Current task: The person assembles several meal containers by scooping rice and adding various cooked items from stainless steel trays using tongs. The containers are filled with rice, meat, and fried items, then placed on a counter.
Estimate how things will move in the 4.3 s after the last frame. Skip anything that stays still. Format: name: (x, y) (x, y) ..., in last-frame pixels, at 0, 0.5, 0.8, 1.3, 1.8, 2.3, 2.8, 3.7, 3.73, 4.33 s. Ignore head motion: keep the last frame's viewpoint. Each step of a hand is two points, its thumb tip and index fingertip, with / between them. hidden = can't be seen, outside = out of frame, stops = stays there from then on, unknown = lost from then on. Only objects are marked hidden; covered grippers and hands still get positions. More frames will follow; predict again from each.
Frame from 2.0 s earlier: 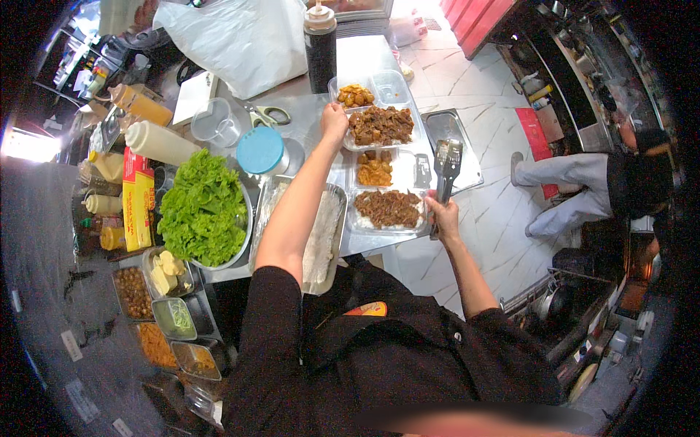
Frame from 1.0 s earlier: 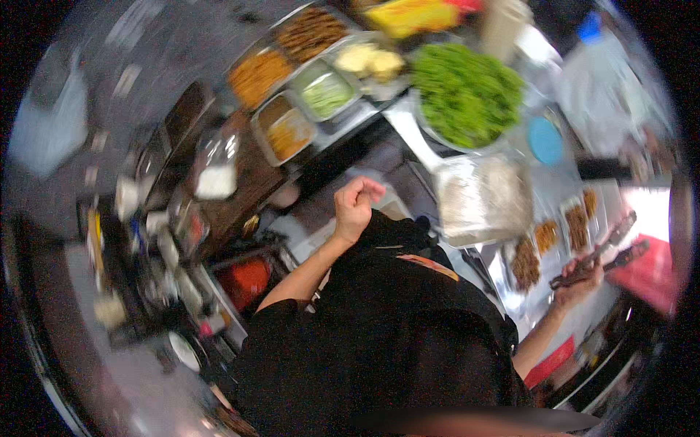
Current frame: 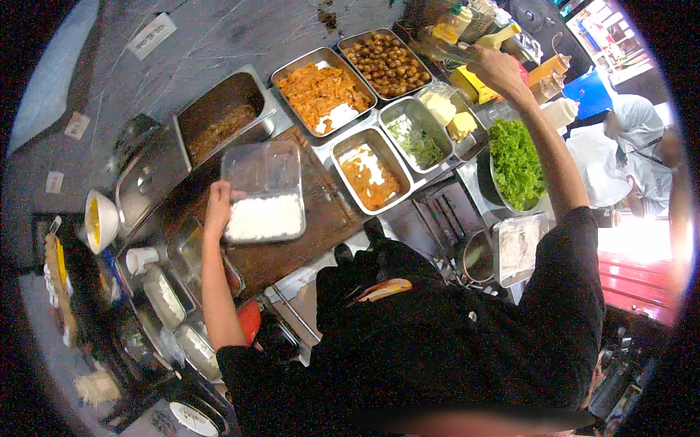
metal tongs: (459, 55) (446, 68) (437, 61) (433, 70) (431, 59) (435, 63) (436, 64) (442, 64) (441, 64) (411, 67)
clear compartment container with rice: (262, 192) (317, 177) (360, 137) (378, 139) (385, 141) (383, 140) (382, 137) (373, 154) stops
left hand: (225, 182)/(230, 187) (268, 159)/(272, 156) (318, 110)/(323, 117) (339, 110)/(343, 119) (350, 107)/(352, 118) (348, 107)/(347, 115) (346, 105)/(346, 113) (330, 125)/(338, 129) (328, 127)/(335, 132) (329, 130)/(334, 136)
right hand: (469, 66)/(471, 51) (457, 65)/(460, 66) (447, 61)/(450, 62) (446, 70)/(451, 71) (463, 59)/(445, 45) (449, 64)/(451, 64) (453, 64)/(456, 62) (461, 63)/(460, 56) (459, 63)/(459, 57) (443, 66)/(427, 53)

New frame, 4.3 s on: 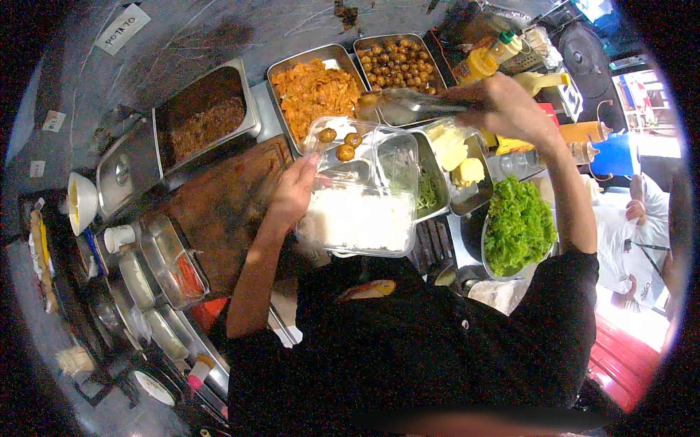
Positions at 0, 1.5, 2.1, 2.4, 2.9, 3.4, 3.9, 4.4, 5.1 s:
metal tongs: (427, 106) (414, 84) (404, 78) (409, 76) (392, 148) (415, 107) (424, 75) (358, 144) (384, 102)
clear compartment container with rice: (359, 188) (326, 204) (322, 206) (329, 200) (345, 197) (347, 201) (323, 205) (328, 200) (292, 217)
left hand: (313, 160)/(320, 161) (276, 183)/(283, 177) (272, 186)/(280, 178) (283, 179)/(291, 174) (299, 173)/(307, 165) (299, 179)/(309, 170) (270, 190)/(278, 182) (280, 182)/(288, 175) (245, 217)/(246, 200)
right hand: (466, 117)/(452, 93) (433, 88)/(436, 84) (425, 76)/(427, 77) (446, 91)/(436, 68) (437, 149)/(419, 126) (459, 126)/(461, 108) (440, 81)/(449, 73) (402, 147)/(385, 124) (412, 112)/(422, 108)

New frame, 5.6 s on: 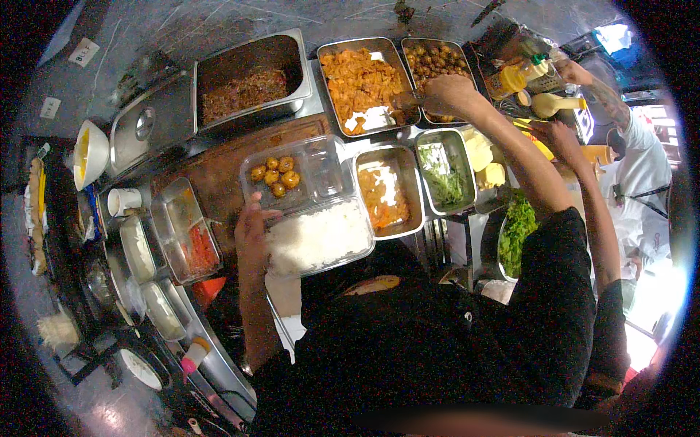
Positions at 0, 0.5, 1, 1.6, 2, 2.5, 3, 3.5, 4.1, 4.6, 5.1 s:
metal tongs: (416, 99) (419, 111) (388, 133) (329, 189) (441, 76) (417, 94) (431, 83) (347, 175) (348, 168) (365, 204) (396, 196)
clear compartment container with rice: (307, 205) (306, 198) (314, 190) (314, 211) (308, 205) (304, 207) (312, 199) (314, 202) (311, 202) (323, 209) (335, 213)
left hand: (256, 206)/(257, 194) (258, 193)/(264, 182) (266, 177)/(274, 172) (256, 199)/(272, 192) (253, 197)/(267, 189) (250, 200)/(265, 193) (260, 184)/(274, 179) (262, 185)/(277, 180) (260, 189)/(272, 180) (268, 189)/(283, 179) (282, 188)/(294, 178)
right hand: (426, 104)/(439, 101) (428, 110)/(443, 106) (449, 139)/(435, 121) (372, 198)/(367, 176) (460, 86)/(472, 78) (418, 95)/(432, 99) (454, 99)/(457, 98) (390, 195)/(387, 168) (389, 189)/(389, 167) (408, 224)/(408, 204) (429, 219)/(429, 196)

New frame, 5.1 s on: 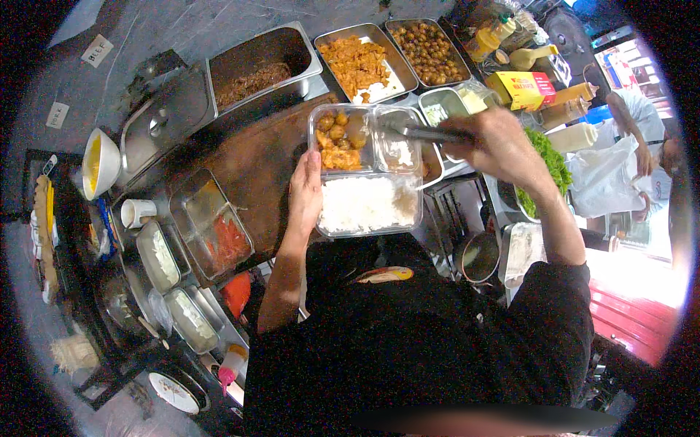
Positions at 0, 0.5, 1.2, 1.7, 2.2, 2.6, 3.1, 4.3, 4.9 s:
metal tongs: (421, 132) (411, 77) (445, 99) (480, 189) (545, 231) (545, 292) (495, 307) hidden hidden
clear compartment container with rice: (364, 172) (338, 173) (359, 167) (419, 191) (487, 207) (545, 228) (565, 230) (568, 235) (562, 218)
left hand: (311, 151)/(317, 148) (286, 163)/(296, 162) (305, 147)/(313, 147) (387, 149)/(386, 143) (492, 160)/(474, 154) (557, 193)/(548, 188) (574, 207)/(568, 201) (581, 210)/(579, 198) (569, 191)/(564, 181)
right hand: (455, 145)/(450, 127) (423, 81)/(433, 82) (483, 120)/(478, 107) (502, 225)/(503, 208) (543, 268)/(542, 250) (531, 301)/(540, 297) (484, 321)/(497, 317) (538, 328)/(537, 310) (533, 322)/(539, 306)

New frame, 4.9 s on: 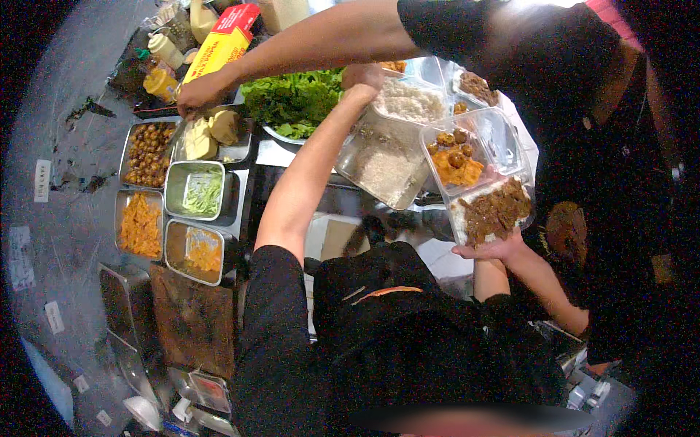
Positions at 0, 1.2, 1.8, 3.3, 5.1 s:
metal tongs: hidden (510, 227) (517, 226) (526, 172) (120, 280)
clear compartment container with rice: (407, 90) (457, 111) (443, 103) (441, 101) (206, 327)
clear meal container with beef and sides: (462, 108) (484, 191) (491, 190) (494, 138) hidden
left hand: (380, 61)/(369, 57) (437, 87)/(430, 92) (426, 79)/(416, 72) (422, 77)/(409, 78) (204, 359)/(210, 350)
right hand: (453, 249)/(460, 210) (497, 222)/(496, 224) (504, 223)/(504, 226) (509, 171)/(515, 172) (122, 272)/(113, 264)

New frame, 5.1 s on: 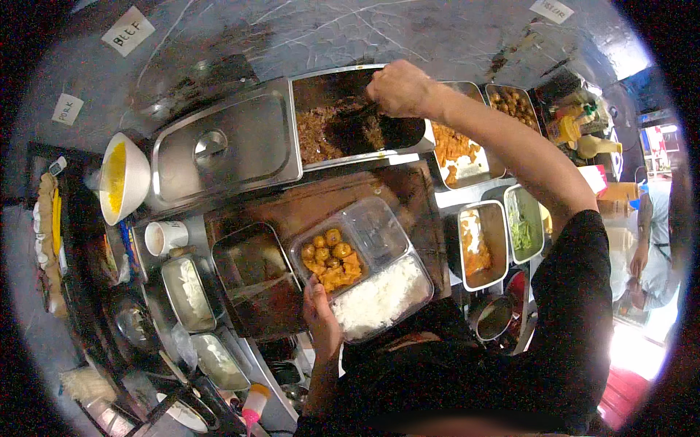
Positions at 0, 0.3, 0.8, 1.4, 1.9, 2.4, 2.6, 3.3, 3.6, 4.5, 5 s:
metal tongs: (361, 107) (365, 112) (383, 82) (450, 189) (432, 219) (402, 109) (377, 122) (373, 125) (386, 94) (440, 205) (436, 215)
clear compartment container with rice: (361, 268) (358, 242) (355, 223) (349, 212) (353, 217) (353, 228) (351, 233) (348, 232) (349, 223) (356, 224) (358, 228)
left hand: (315, 287)/(316, 277) (316, 272)/(320, 260) (323, 255)/(319, 246) (323, 245)/(323, 236) (326, 252)/(324, 243) (323, 263)/(319, 250) (323, 269)/(319, 260) (321, 268)/(316, 262) (320, 257)/(318, 243) stops
right hand: (381, 112)/(386, 92) (390, 119)/(392, 111) (411, 78)/(410, 66) (501, 167)/(482, 154) (475, 202)/(457, 182) (420, 99)/(415, 83) (395, 112)/(398, 109) (384, 115)/(382, 110) (416, 88)/(417, 76) (477, 205)/(487, 179) (477, 212)/(480, 193)

